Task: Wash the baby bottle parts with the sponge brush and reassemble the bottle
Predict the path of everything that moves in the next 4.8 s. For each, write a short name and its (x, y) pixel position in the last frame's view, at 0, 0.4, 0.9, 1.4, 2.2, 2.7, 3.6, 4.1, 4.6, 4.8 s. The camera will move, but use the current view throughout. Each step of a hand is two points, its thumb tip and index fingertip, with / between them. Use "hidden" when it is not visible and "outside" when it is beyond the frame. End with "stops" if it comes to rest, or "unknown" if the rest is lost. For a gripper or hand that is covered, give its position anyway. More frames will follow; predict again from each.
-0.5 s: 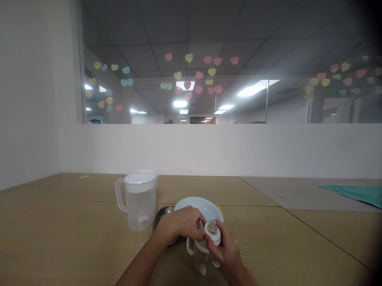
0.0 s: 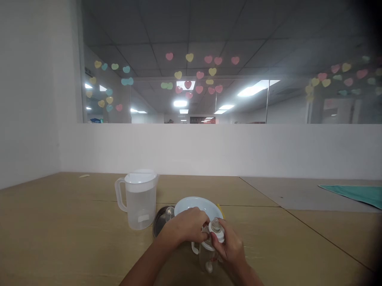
clear baby bottle with white handles: (207, 257) (208, 258) (207, 257) (206, 256) (213, 259) (214, 259) stops
weighted straw with round disc: (209, 257) (210, 258) (210, 258) (208, 258) (216, 262) stops
left hand: (206, 236)/(205, 236) (212, 240)/(205, 233) (210, 241)/(205, 234) (206, 240)/(205, 234) (216, 243)/(211, 234) (217, 246)/(207, 240) (216, 263)/(215, 206) (215, 259)/(219, 214) (215, 261)/(221, 220) (214, 262)/(218, 222)
right hand: (214, 231)/(215, 220) (216, 229)/(216, 217) (213, 231)/(213, 219) (212, 233)/(211, 220) (220, 231)/(217, 218) (220, 230)/(215, 219) (224, 229)/(213, 218) (217, 221)/(214, 225) (217, 227)/(213, 230) (217, 229)/(214, 232)

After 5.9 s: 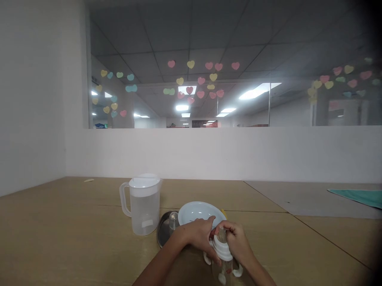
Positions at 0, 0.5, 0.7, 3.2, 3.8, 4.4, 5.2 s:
clear dome bottle cap: (174, 220) (174, 220) (174, 220) hidden hidden (222, 222) (220, 232)
left hand: (219, 270)/(218, 224) (221, 274)/(221, 222) (220, 272)/(223, 225) (176, 220)/(178, 216) unknown
right hand: (225, 234)/(216, 236) (233, 237)/(226, 238) (232, 234)/(227, 239) (227, 230)/(223, 241) (227, 231)/(223, 241) (231, 232)/(223, 238) (227, 237)/(221, 221)

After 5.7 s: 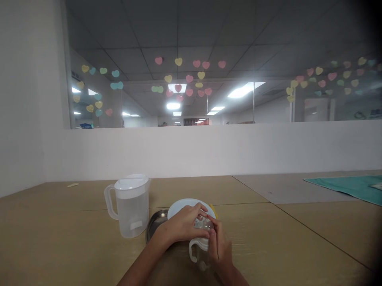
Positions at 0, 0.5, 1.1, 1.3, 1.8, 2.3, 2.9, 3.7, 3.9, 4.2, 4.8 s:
clear dome bottle cap: (202, 224) (204, 225) (204, 227) (205, 226) (210, 226) (204, 222) (196, 207) (194, 223) (194, 224) (195, 225) hidden
left hand: (211, 238)/(209, 214) (211, 237)/(209, 204) (208, 252)/(210, 213) (207, 245)/(209, 218) (204, 241)/(210, 220) (209, 233)/(208, 214) (191, 214)/(199, 197) (196, 229)/(196, 214) (193, 230)/(195, 215) (192, 221)/(197, 207) (211, 248)/(211, 225)

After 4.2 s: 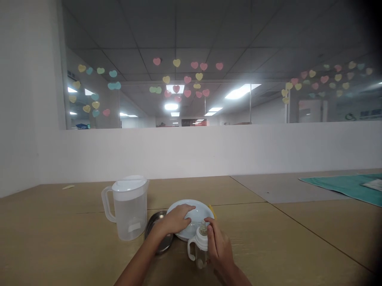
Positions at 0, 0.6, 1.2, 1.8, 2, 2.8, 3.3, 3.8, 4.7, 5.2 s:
white screw collar ring: (202, 235) (204, 236) (203, 236) (204, 237) (204, 239) (204, 237) (204, 238) (205, 237) (204, 233) (205, 223)
clear silicone nipple: (204, 229) (204, 228) (204, 228) (203, 230) (203, 232) (203, 232) (202, 231) (203, 227) (202, 221) (199, 215)
weighted straw with round disc: (201, 257) (201, 258) (201, 259) (199, 261) (199, 262) (199, 263) (199, 263) (202, 262) (202, 255) (203, 242)
left hand: (190, 222)/(196, 208) (210, 248)/(209, 225) (208, 251)/(211, 219) (213, 249)/(210, 222) (208, 252)/(211, 219) (214, 245)/(205, 221) (206, 248)/(205, 227) (204, 230)/(201, 228) (206, 219)/(199, 223) (200, 210)/(197, 212)
right hand: (209, 227)/(203, 219) (211, 229)/(205, 220) (212, 228)/(205, 222) (212, 227)/(205, 218) (212, 229)/(205, 220) (212, 231)/(204, 224) (212, 231)/(205, 224) (212, 230)/(205, 223) (212, 231)/(203, 221) (204, 233)/(201, 222)

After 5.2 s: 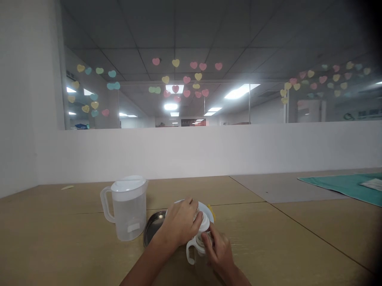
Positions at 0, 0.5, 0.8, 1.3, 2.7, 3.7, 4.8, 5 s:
white screw collar ring: (204, 223) (203, 208) (202, 200) (203, 199) (197, 189) (200, 192) stops
clear silicone nipple: (198, 215) (199, 202) (196, 197) (197, 195) (193, 188) (195, 190) stops
weighted straw with round disc: (202, 242) (203, 232) (203, 227) (206, 226) (218, 220) (216, 228) (219, 225) (218, 221)
left hand: (199, 210)/(196, 212) (198, 201)/(196, 202) (195, 197)/(195, 197) (195, 197)/(196, 196) (189, 191)/(191, 187) (192, 194)/(195, 188) stops
right hand: (203, 233)/(200, 222) (202, 233)/(201, 219) (202, 232)/(200, 219) (206, 230)/(204, 219) (219, 215)/(216, 213) (211, 219)/(213, 220) (208, 221)/(210, 222) (209, 219)/(211, 216)

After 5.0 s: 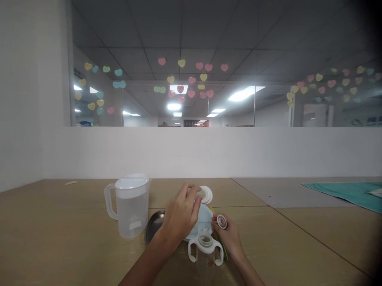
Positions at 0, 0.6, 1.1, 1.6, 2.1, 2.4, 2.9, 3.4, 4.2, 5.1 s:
white screw collar ring: (205, 195) (205, 197) (206, 203) (222, 217) (232, 236) (233, 244) (222, 211) (209, 219) (209, 224) (205, 228)
clear silicone nipple: (201, 193) (201, 195) (202, 201) (219, 216) (205, 215) (198, 214) (188, 214) (185, 225) stops
weighted straw with round disc: (221, 222) (206, 229) (206, 229) (206, 229) (206, 229) (206, 229) (206, 229) (206, 229) hidden hidden
left hand: (198, 196)/(201, 191) (199, 198)/(202, 192) (203, 202)/(205, 200) (218, 219)/(220, 215) (233, 239)/(233, 230) (233, 231)/(235, 231) (189, 214)/(194, 207) (183, 227)/(188, 226) (148, 181)/(144, 186) (123, 178)/(116, 183)
right hand: (212, 221)/(213, 217) (215, 214)/(205, 216) (219, 212)/(209, 212) (229, 216)/(221, 207) (239, 235)/(226, 222) (244, 244)/(230, 231) (227, 210)/(226, 208) (208, 221)/(209, 211) (209, 221)/(207, 217) (210, 219)/(203, 221)

